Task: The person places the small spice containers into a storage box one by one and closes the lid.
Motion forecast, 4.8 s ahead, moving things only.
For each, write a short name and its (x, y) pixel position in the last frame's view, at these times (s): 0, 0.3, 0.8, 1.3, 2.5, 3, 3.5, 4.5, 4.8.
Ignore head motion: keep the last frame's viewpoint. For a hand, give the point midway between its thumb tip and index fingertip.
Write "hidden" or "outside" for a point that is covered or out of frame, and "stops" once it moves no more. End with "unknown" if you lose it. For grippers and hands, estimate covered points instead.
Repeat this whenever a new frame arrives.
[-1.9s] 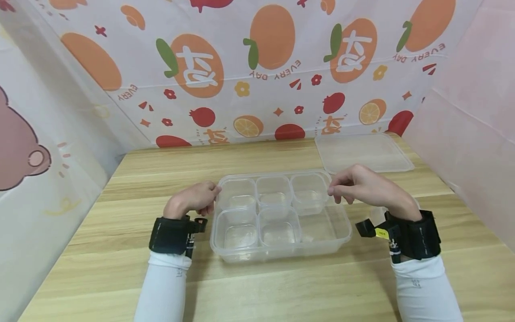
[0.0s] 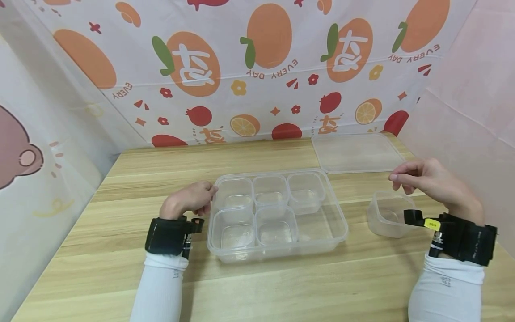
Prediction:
small clear plastic spice container: (391, 215) (391, 215) (391, 215) (391, 215) (390, 214) (390, 212) (388, 199) (390, 180) (388, 176)
right hand: (381, 181) (385, 181) (390, 183) (390, 185) (395, 207) (396, 207) (396, 194) (400, 176) (397, 172)

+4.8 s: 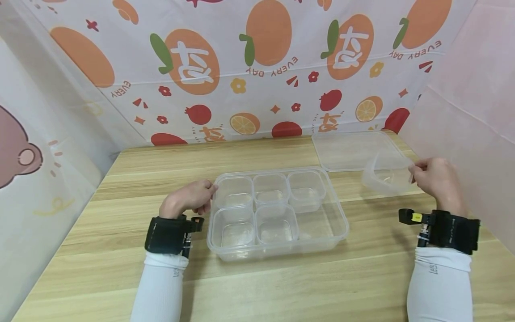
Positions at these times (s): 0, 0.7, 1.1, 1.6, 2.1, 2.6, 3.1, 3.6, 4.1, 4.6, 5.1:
small clear plastic spice container: (389, 174) (384, 166) (380, 164) (376, 162) (372, 161) (364, 161) (354, 165) (346, 172) (337, 179) (335, 182) (332, 185)
right hand: (398, 170) (395, 160) (393, 156) (388, 154) (383, 153) (374, 152) (361, 156) (351, 160) (341, 165) (338, 167) (333, 170)

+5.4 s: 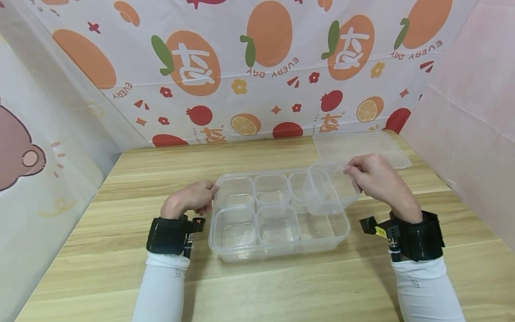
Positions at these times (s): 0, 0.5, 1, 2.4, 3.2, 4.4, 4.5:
small clear plastic spice container: (331, 189) (329, 193) (328, 197) (325, 207) (322, 215) (320, 221) (320, 222)
right hand: (333, 173) (329, 178) (326, 181) (322, 189) (320, 193) (319, 203) (319, 203)

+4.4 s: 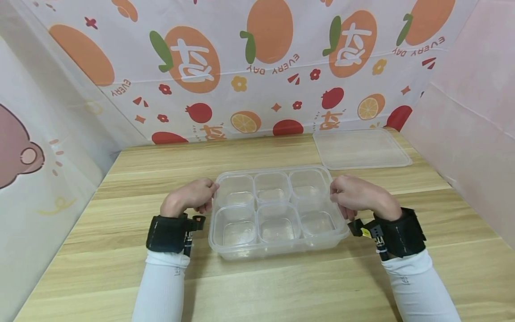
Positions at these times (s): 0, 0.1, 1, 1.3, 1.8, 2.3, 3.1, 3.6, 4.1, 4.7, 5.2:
left hand: (204, 194) (203, 193) (203, 194) (204, 194) (203, 194) (203, 193) (207, 189) (205, 187) (205, 187) (205, 182) (206, 170)
right hand: (319, 202) (319, 202) (319, 209) (319, 207) (324, 194) (327, 199) (326, 193) (325, 192) (325, 192) (324, 188) (339, 155)

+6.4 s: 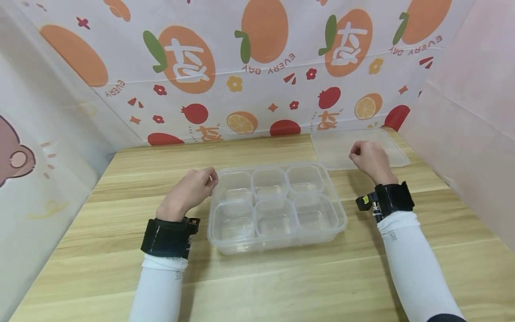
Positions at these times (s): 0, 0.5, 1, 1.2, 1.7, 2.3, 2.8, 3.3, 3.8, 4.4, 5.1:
translucent rectangular box lid: (359, 148) (359, 148) (359, 148) (358, 148) (359, 148) (362, 141) (371, 140) (373, 139) (375, 133) (373, 112) (371, 106)
left hand: (201, 184) (202, 185) (201, 185) (201, 186) (201, 185) (202, 186) (202, 186) (202, 186) (204, 180) (203, 169) (204, 164)
right hand: (340, 155) (337, 161) (340, 167) (341, 168) (340, 168) (343, 145) (345, 133) (347, 133) (358, 122) (364, 95) (367, 69)

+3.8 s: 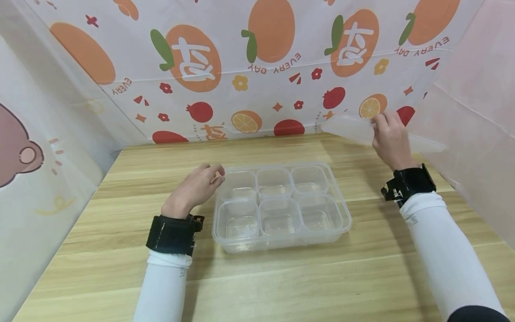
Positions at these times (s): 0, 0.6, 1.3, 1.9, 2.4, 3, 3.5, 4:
translucent rectangular box lid: (381, 133) (380, 113) (379, 107) (345, 130) (327, 141) (320, 150) (319, 149) (306, 140)
left hand: (209, 178) (208, 167) (209, 162) (226, 161) (240, 164) (245, 177) (242, 176) (233, 170)
right hand: (364, 122) (370, 95) (374, 70) (329, 82) (305, 95) (292, 103) (293, 102) (366, 67)

